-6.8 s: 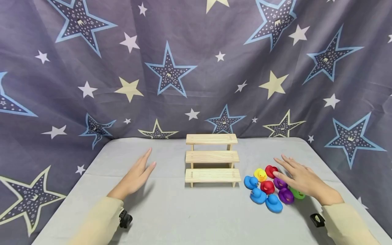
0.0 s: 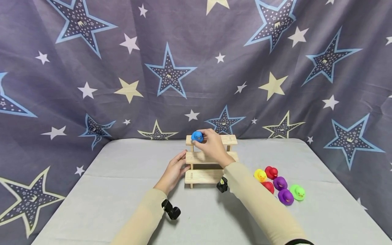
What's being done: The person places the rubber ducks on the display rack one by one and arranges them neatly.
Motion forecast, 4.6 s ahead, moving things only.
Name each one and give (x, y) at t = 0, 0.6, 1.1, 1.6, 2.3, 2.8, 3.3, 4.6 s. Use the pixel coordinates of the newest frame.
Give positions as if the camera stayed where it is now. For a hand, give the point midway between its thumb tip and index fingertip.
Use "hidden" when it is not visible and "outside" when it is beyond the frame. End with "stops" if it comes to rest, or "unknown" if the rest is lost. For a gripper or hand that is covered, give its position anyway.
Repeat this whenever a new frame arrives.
right hand: (192, 137) (190, 136) (190, 135) (189, 135) (193, 135) (201, 137) (209, 142) (247, 160)

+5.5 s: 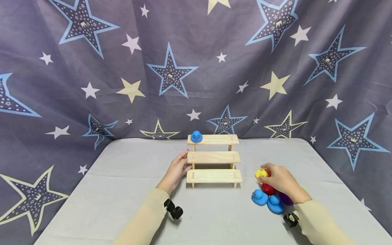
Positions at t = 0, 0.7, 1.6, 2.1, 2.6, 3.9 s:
yellow rubber duck: (262, 175) (262, 174) (261, 173) (262, 170) (259, 161) (231, 143)
right hand: (255, 172) (255, 174) (255, 174) (256, 170) (253, 161) (225, 143)

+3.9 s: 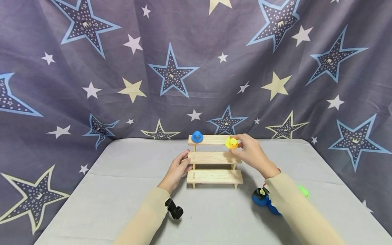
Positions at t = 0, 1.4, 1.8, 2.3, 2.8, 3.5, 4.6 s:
yellow rubber duck: (232, 143) (214, 136) stops
right hand: (226, 143) (209, 136) (209, 136) (209, 136) (209, 136) (219, 139) (248, 150)

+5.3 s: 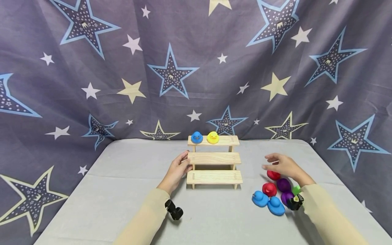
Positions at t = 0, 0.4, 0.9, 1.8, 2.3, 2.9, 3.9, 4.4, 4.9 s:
red rubber duck: (274, 175) (274, 173) (273, 172) (272, 165) (268, 157) (258, 150) (234, 139) (230, 137) (229, 137)
right hand: (259, 162) (264, 169) (266, 171) (264, 164) (259, 156) (250, 148) (228, 138) (223, 136) (223, 135)

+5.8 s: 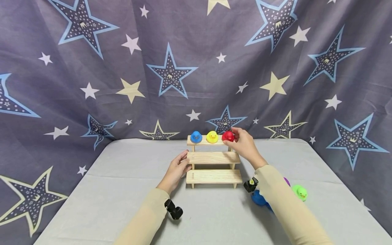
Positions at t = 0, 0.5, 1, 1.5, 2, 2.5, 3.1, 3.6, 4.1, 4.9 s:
red rubber duck: (269, 188) (269, 188) (269, 188) (269, 188) (269, 188) (269, 188) (268, 186) (268, 185) (267, 186) (261, 176)
right hand: (224, 134) (228, 137) (237, 143) (245, 156) (254, 172) (258, 180) (260, 187) (259, 187) (258, 186) (252, 176)

